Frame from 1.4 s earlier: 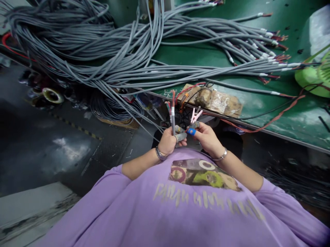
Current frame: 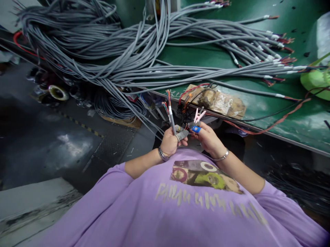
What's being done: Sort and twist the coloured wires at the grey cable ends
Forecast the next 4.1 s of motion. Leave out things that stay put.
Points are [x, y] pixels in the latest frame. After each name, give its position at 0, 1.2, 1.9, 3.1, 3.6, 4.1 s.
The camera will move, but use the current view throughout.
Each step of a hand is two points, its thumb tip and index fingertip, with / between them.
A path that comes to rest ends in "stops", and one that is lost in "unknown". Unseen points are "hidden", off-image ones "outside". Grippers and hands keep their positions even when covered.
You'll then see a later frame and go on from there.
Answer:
bunch of grey cables with coloured wire ends: [172, 123] [179, 124] [177, 124] [180, 116] [179, 118] [182, 117]
left hand: [190, 131]/[182, 134] [194, 134]/[187, 137] [193, 133]/[185, 138] [197, 126]/[188, 129] [196, 130]/[188, 133] [196, 127]/[190, 130]
right hand: [191, 128]/[191, 126] [186, 130]/[189, 131] [190, 129]/[191, 130] [207, 103]/[195, 116] [212, 104]/[195, 116] [207, 104]/[194, 115]

